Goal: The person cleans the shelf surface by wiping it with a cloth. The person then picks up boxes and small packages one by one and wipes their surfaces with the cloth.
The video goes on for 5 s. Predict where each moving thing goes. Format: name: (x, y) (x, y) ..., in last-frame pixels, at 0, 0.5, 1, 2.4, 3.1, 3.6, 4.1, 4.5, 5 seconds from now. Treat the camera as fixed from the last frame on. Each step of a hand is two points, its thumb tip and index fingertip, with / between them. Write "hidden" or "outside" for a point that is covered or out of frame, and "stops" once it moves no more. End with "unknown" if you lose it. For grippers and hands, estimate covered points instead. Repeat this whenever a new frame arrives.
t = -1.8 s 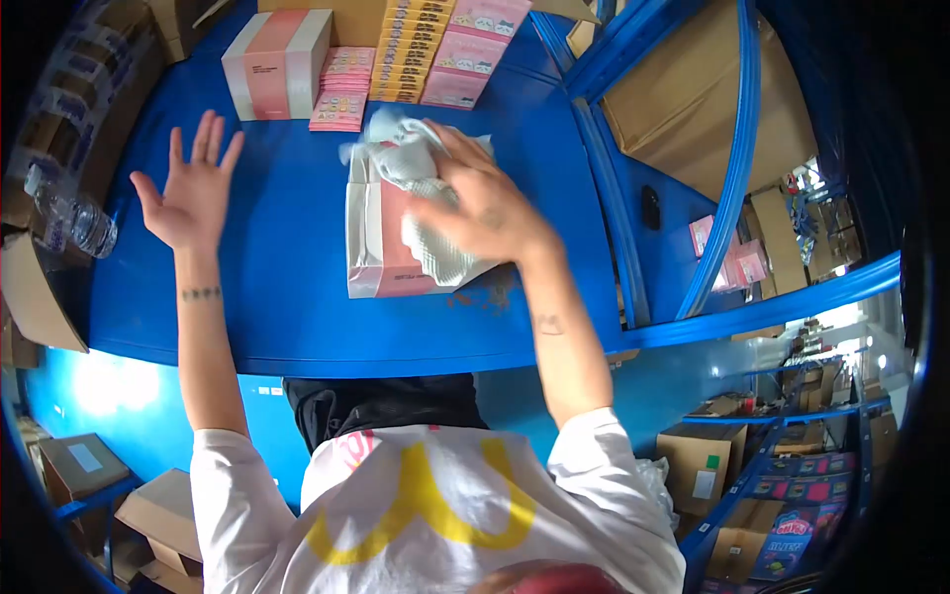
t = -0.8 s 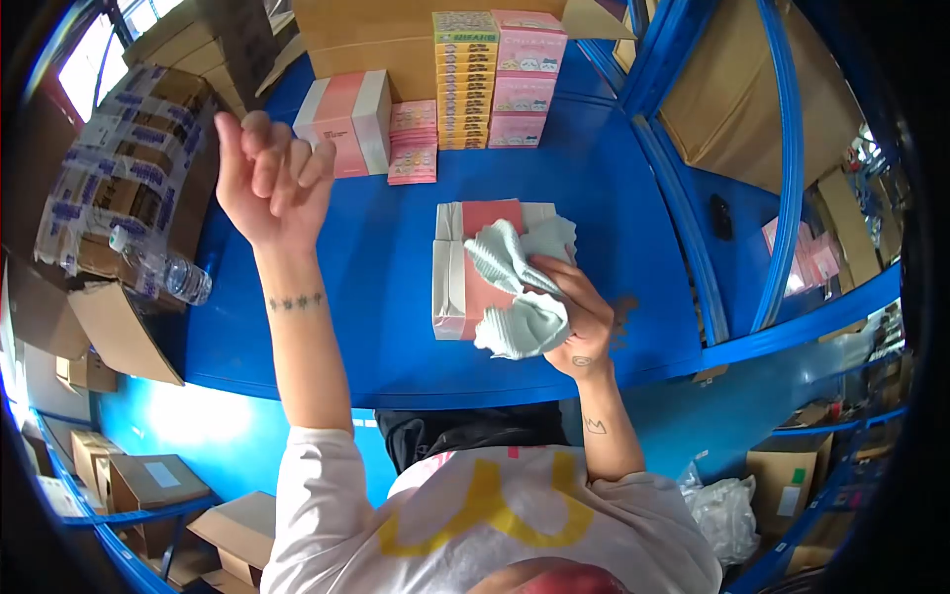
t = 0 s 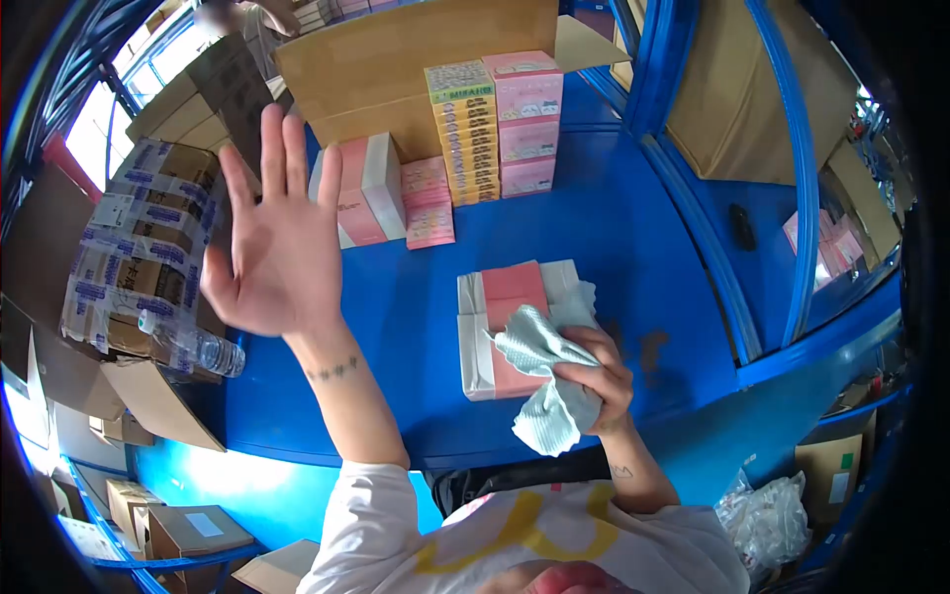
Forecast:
light gray cleaning cloth: (551, 364) (551, 365) (478, 292) (458, 485) (491, 367) (429, 376) (464, 271) (448, 286) (459, 269)
white box with pink band: (509, 324) (509, 324) (509, 324) (509, 324) (519, 315) (512, 341) (514, 349) (516, 352) (513, 341)
left hand: (236, 236)/(239, 141) (356, 186)/(356, 161) (374, 209)/(383, 185) (448, 502)/(400, 470) (481, 413)/(449, 359) (444, 390)/(447, 362) (439, 249)/(460, 251) (466, 275)/(482, 280) (415, 270)/(448, 246)
right hand: (538, 389)/(552, 367) (537, 387)/(553, 367) (497, 324)/(494, 268) (512, 492)/(508, 464) (545, 359)/(557, 319) (553, 366)/(563, 327) (555, 363)/(564, 325) (562, 362)/(563, 323) (524, 268)/(508, 238)

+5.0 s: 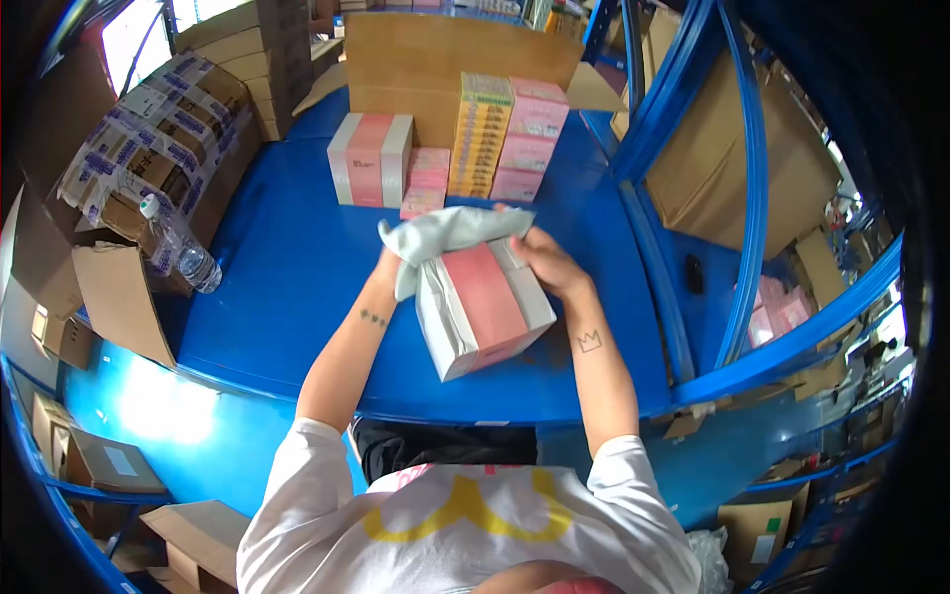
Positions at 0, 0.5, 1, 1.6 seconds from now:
light gray cleaning cloth: (450, 232) (606, 219) (526, 280) (539, 346)
left hand: (413, 224)/(443, 215) (447, 233)/(455, 222) (469, 257)/(476, 254) (471, 257)/(479, 254)
right hand: (505, 239)/(495, 217) (653, 235)/(644, 212) (542, 262)/(517, 241) (544, 313)/(529, 295)

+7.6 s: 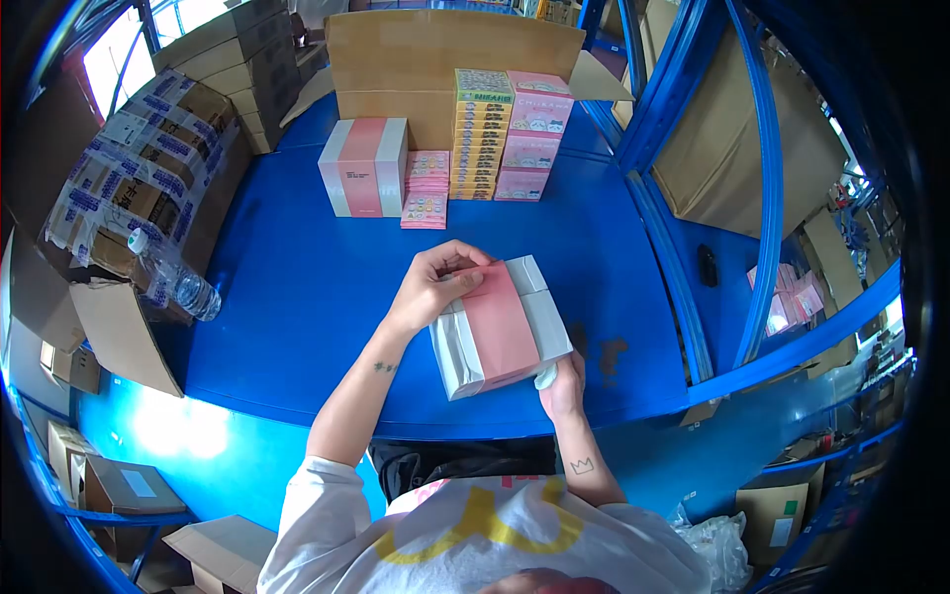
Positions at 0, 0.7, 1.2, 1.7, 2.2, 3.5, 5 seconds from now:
light gray cleaning cloth: (546, 377) (547, 358) (553, 357) (552, 358) (552, 357) (548, 360) (588, 276)
white box with pink band: (499, 324) (495, 327) (498, 328) (498, 328) (493, 326) (496, 326) (526, 317)
right hand: (556, 346)/(546, 328) (549, 345)/(539, 324) (558, 340)/(540, 329) (557, 339)/(538, 329) (557, 340)/(538, 331) (554, 342)/(539, 327) (582, 357)/(581, 325)

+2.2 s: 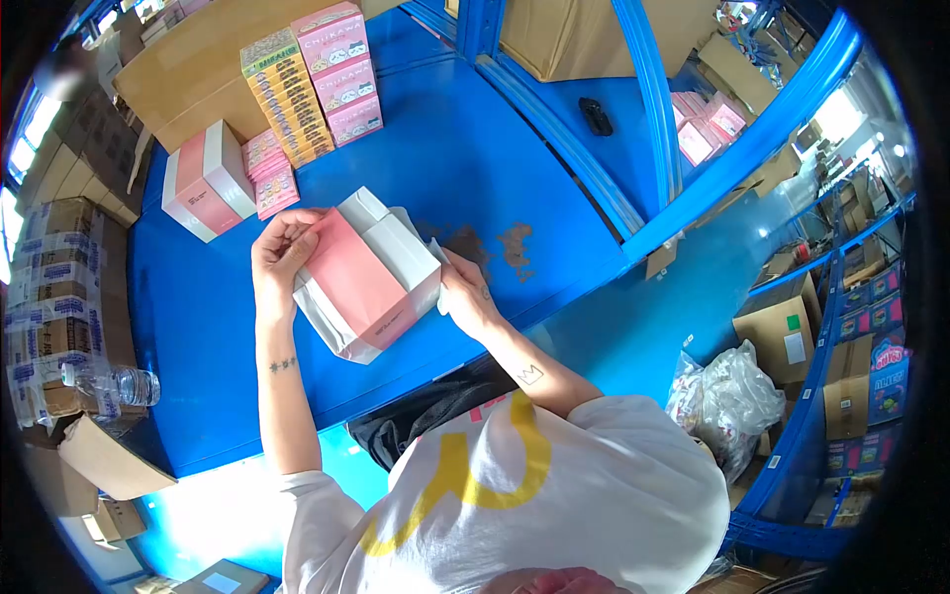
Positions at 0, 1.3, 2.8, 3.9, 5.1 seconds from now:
light gray cleaning cloth: (441, 278) (441, 282) (443, 178) (453, 219) (458, 213)
white box with pink band: (364, 275) (364, 274) (400, 248) (386, 240) (376, 245)
right hand: (436, 258)/(414, 258) (436, 261)/(417, 253) (473, 263)/(461, 231) (457, 284)/(447, 254) (445, 265)/(439, 235)

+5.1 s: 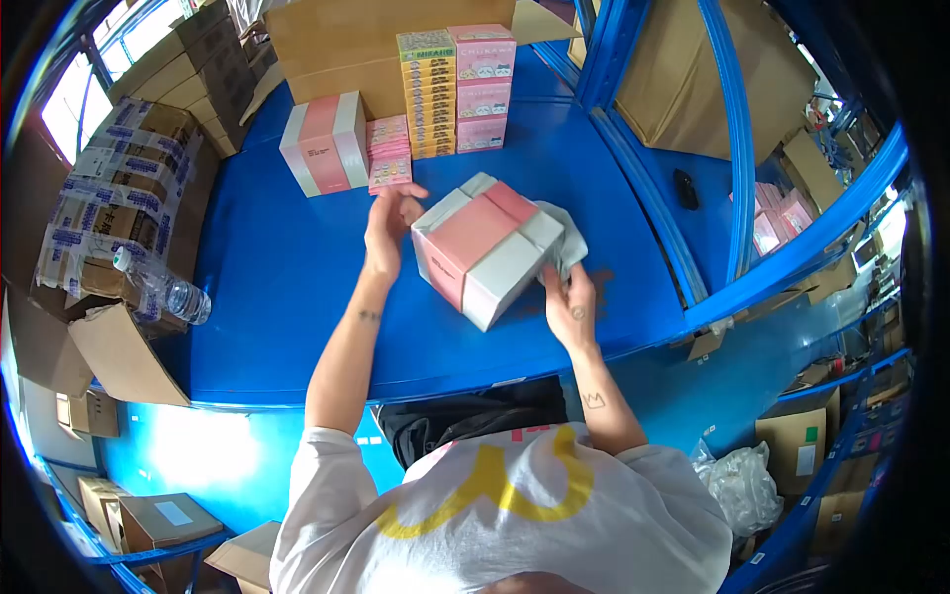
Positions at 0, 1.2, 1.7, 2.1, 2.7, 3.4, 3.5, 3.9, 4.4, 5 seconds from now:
light gray cleaning cloth: (564, 241) (490, 192) (580, 292) (513, 376) (323, 350) (376, 354) (384, 349) (381, 349) (357, 296) (415, 359)
white box with pink band: (485, 247) (495, 259) (502, 253) (503, 253) (503, 253) (496, 258) (499, 258) (504, 263) (467, 306) (478, 280)
left hand: (399, 194)/(423, 177) (449, 261)/(448, 187) (456, 277)/(446, 195) (483, 399)/(459, 343) (286, 354)/(283, 330) (336, 347)/(342, 318) (339, 347)/(354, 317) (336, 353)/(352, 315) (388, 317)/(397, 285) (383, 327)/(399, 299)
right hand: (541, 282)/(542, 255) (540, 215)/(528, 196) (549, 333)/(555, 310) (502, 401)/(504, 349) (584, 292)/(591, 237) (519, 313)/(533, 223) (517, 314)/(534, 227) (511, 316)/(545, 240) (495, 386)/(562, 301) (499, 358)/(538, 266)

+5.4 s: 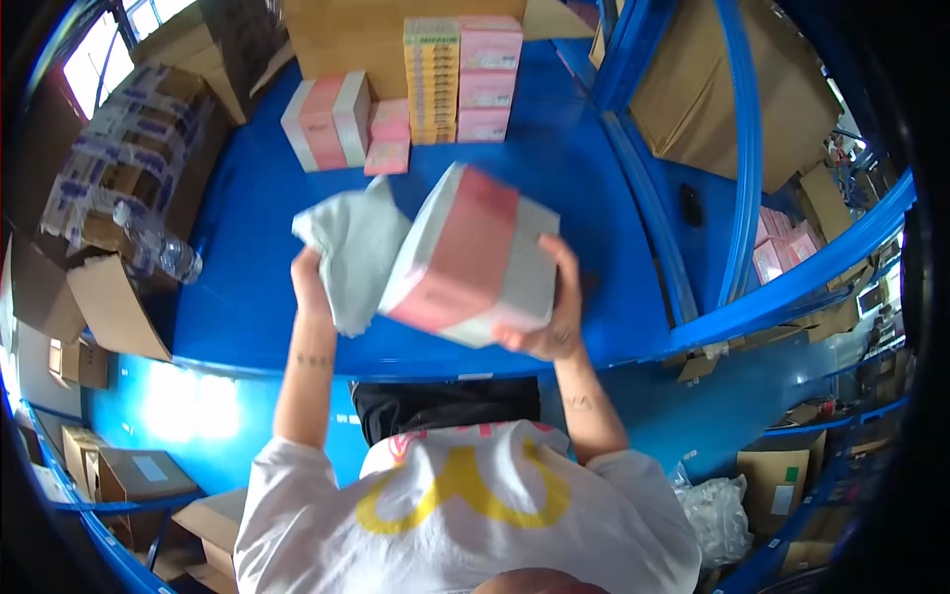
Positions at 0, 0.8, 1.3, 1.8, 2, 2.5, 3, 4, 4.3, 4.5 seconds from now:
light gray cleaning cloth: (355, 248) (396, 250) (395, 254) (398, 252) (398, 251) (397, 249) (431, 261) (462, 226) (483, 221) (494, 202)
white box with pink band: (472, 255) (567, 170) (561, 142) (549, 119) stops
white box with pink band: (327, 120) (327, 120) (327, 120) (327, 120) (327, 120) (327, 120) (327, 120) (302, 148) (333, 222) (384, 246)
left hand: (325, 238)/(348, 221) (372, 229)/(382, 220) (373, 236)/(385, 222) (374, 237)/(386, 222) (376, 231)/(386, 217) (370, 223)/(384, 209) (379, 207)/(375, 183) (324, 164)/(281, 144) (357, 252)/(294, 218) (411, 292)/(316, 253)
right hand: (496, 336)/(539, 242) (576, 210)/(611, 176) (555, 181)/(587, 162) (545, 162)/(572, 150) (548, 157)/(575, 144) (549, 168)/(568, 154) (440, 254)/(439, 240) (468, 221)/(477, 217) (491, 196)/(490, 207) (514, 173)/(494, 179)

